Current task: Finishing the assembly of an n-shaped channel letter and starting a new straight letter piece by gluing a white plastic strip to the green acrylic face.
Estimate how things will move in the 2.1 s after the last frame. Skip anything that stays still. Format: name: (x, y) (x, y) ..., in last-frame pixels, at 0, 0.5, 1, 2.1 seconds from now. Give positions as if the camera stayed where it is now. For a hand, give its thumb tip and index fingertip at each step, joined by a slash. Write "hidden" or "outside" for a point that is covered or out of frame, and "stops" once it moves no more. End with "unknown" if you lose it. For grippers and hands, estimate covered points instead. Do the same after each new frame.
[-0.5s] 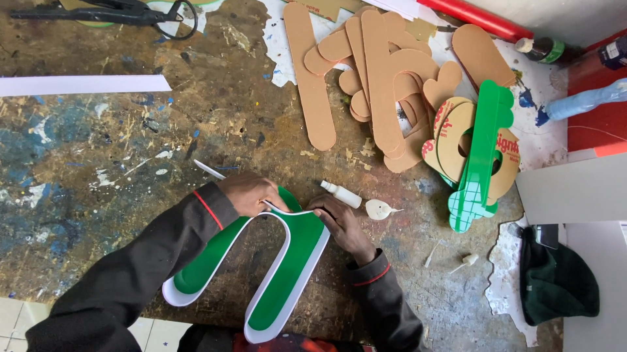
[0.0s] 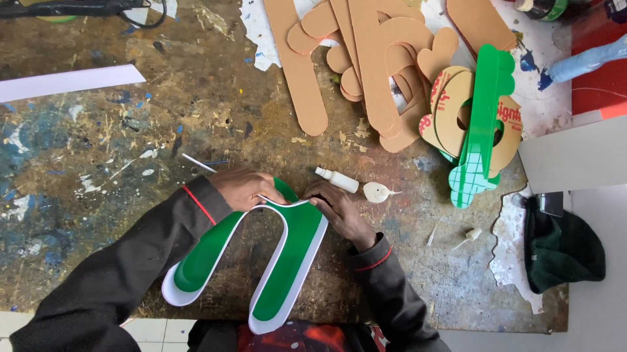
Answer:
white plastic strip: (280, 204) (280, 205) (292, 200) (295, 202)
left hand: (265, 203)/(286, 204) (258, 198)/(286, 206) (286, 208)/(275, 216) (289, 211)/(292, 207)

